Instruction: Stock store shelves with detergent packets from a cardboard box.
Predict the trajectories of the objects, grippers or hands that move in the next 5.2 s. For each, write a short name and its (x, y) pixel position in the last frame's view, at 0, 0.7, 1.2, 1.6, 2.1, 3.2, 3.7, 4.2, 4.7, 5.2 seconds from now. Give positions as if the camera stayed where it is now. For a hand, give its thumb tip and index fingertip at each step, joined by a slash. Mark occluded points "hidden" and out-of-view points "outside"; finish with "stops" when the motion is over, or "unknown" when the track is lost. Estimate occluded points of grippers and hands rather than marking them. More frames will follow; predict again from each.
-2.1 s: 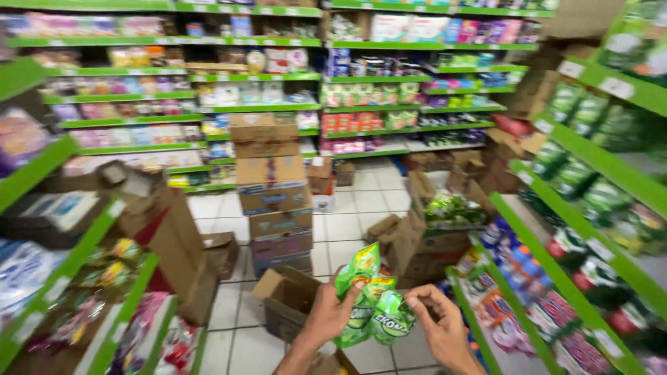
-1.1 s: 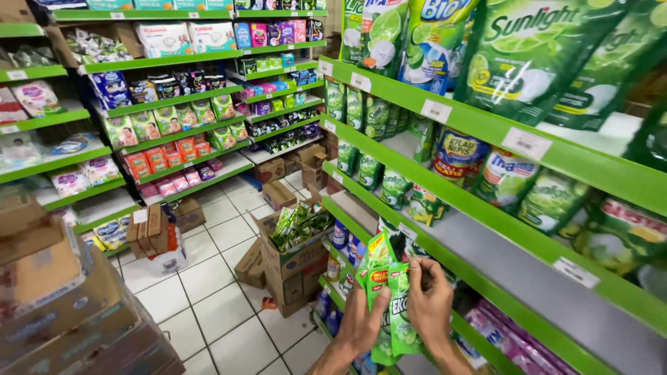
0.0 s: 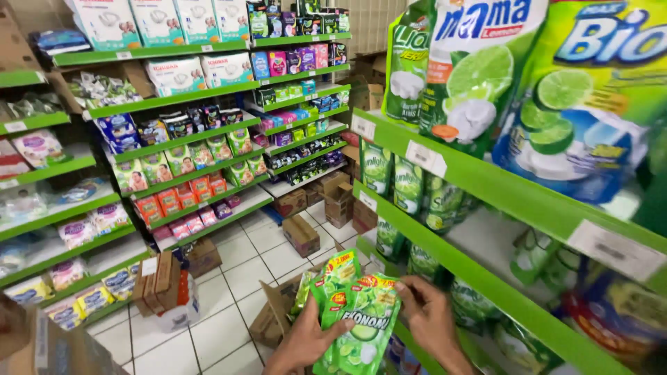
bunch of green Ekonomi detergent pouches: (355, 318) (310, 252) (309, 245) (326, 250) (353, 260) (472, 252) (488, 233) (481, 229) (484, 229) (499, 217)
left hand: (352, 319)/(336, 282) (298, 228)/(302, 221) (296, 215)/(302, 209) (302, 218)/(309, 203) (329, 243)/(345, 229) (475, 224)/(458, 205) (506, 199)/(509, 181) (485, 222)/(471, 176) (493, 222)/(485, 178) (502, 217)/(513, 182)
right hand: (402, 284)/(398, 285) (347, 241)/(350, 237) (329, 260)/(345, 248) (354, 273)/(361, 268) (378, 266)/(381, 263) (507, 238)/(551, 240) (529, 209)/(543, 195) (507, 223)/(539, 208) (482, 239)/(539, 205) (501, 232)/(534, 199)

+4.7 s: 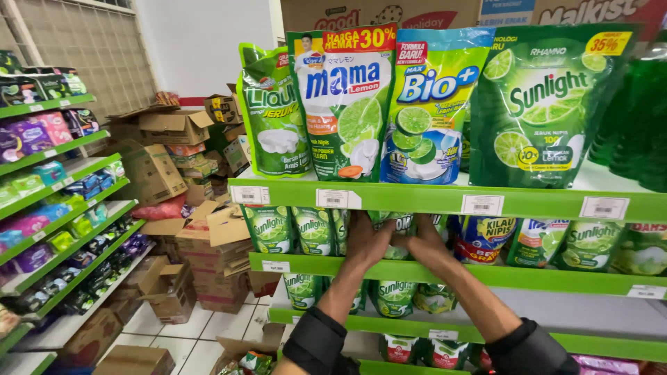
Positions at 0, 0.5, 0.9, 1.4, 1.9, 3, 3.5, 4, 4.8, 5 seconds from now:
bunch of green Ekonomi detergent pouches: (394, 231) (387, 217) (383, 218) (378, 218) hidden (365, 226) (380, 220) stops
left hand: (394, 222)/(365, 194) (384, 217)/(376, 189) (379, 218)/(374, 190) (389, 250)/(377, 229) (388, 239)/(382, 228) (353, 245)/(350, 240) (339, 241)/(333, 238) (329, 243)/(319, 234) (333, 250)/(328, 234) (335, 251)/(329, 235)
right hand: (394, 239)/(408, 196) (391, 227)/(396, 195) (382, 218)/(389, 193) (398, 211)/(399, 199) (387, 212)/(384, 195) (376, 218)/(385, 210) (350, 236)/(362, 237) (359, 246)/(369, 244) (384, 241)/(368, 234) (384, 239)/(372, 228)

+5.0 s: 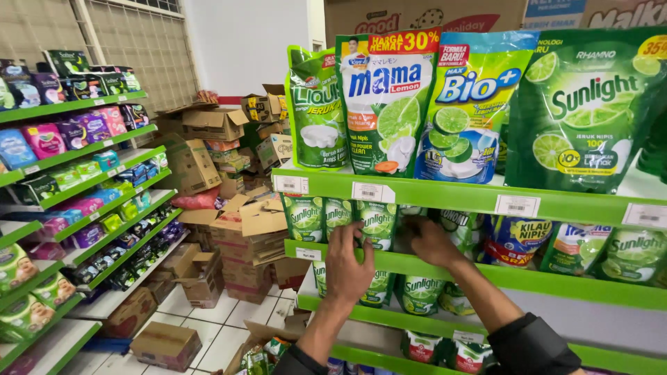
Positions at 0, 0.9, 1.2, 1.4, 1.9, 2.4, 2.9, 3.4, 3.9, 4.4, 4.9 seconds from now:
left hand: (367, 241)/(362, 225) (354, 298)/(350, 282) (348, 350)/(340, 333) outside unknown
right hand: (413, 237)/(401, 225) (431, 287)/(425, 266) (442, 344)/(435, 325) (449, 366)/(433, 356) outside outside unknown

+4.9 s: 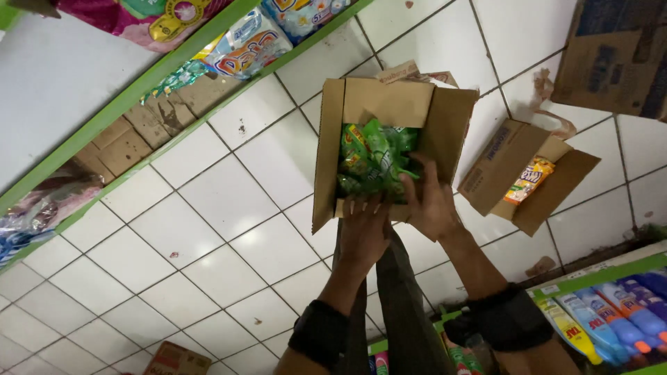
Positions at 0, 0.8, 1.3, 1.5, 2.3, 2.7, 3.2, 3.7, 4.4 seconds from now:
bunch of green Ekonomi detergent pouches: hidden hidden (396, 210) (403, 214) (435, 234) (436, 241) (460, 219) outside hidden
green Ekonomi detergent pouch: (384, 156) (384, 156) (384, 156) (382, 171) (390, 164) (408, 128) (408, 128) (408, 128) hidden
left hand: (389, 224)/(389, 198) (374, 247)/(383, 240) (357, 216)/(346, 176) (365, 205)/(363, 176) (382, 215)/(384, 188) (389, 220)/(399, 186) (392, 225)/(397, 213) outside unknown
right hand: (405, 178)/(414, 163) (377, 215)/(390, 188) (394, 217)/(393, 197) (406, 224)/(401, 202) (450, 255)/(443, 229) (447, 268)/(442, 237) (483, 247)/(487, 215) outside unknown

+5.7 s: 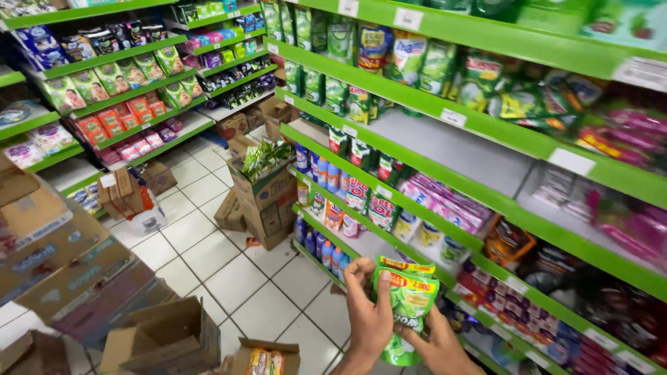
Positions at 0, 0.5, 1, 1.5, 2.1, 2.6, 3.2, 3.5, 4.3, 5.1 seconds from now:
bunch of green Ekonomi detergent pouches: (404, 309) (324, 222) (332, 173) (333, 172) (325, 158) (364, 149) (355, 151) (357, 146) (360, 144) (331, 53)
left hand: (384, 275)/(373, 263) (319, 207)/(308, 184) (324, 152)/(315, 140) (327, 152)/(319, 141) (319, 141)/(308, 127) (358, 121)/(363, 115) (346, 129)/(351, 122) (334, 146)/(342, 118) (335, 131)/(349, 123) (319, 45)/(324, 38)
right hand: (398, 329)/(404, 295) (339, 243)/(355, 220) (337, 212)/(362, 178) (336, 200)/(359, 176) (324, 181)/(350, 169) (350, 171)/(375, 159) (347, 170)/(366, 162) (355, 168)/(378, 158) (365, 157)/(381, 150) (329, 62)/(348, 55)

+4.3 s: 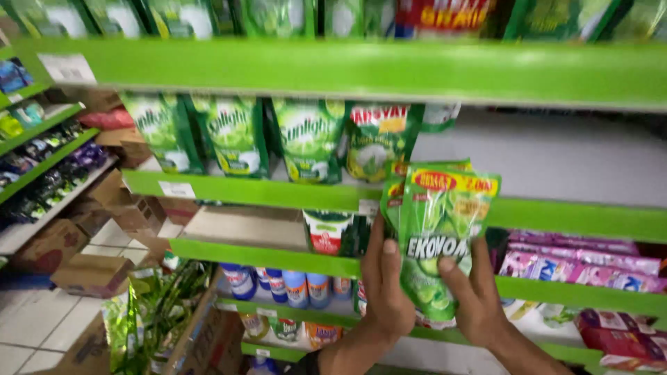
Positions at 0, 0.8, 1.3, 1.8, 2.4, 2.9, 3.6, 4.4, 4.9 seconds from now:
bunch of green Ekonomi detergent pouches: (440, 240) (343, 7) outside outside outside outside outside (257, 5) (262, 7)
left hand: (384, 241)/(391, 203) outside outside outside outside (248, 19)/outside outside (276, 45)/(279, 46) (292, 49)/(295, 44)
right hand: (451, 259)/(455, 226) (356, 39)/(382, 12) outside outside outside outside (255, 7)/outside (289, 26)/(291, 10) (284, 7)/outside

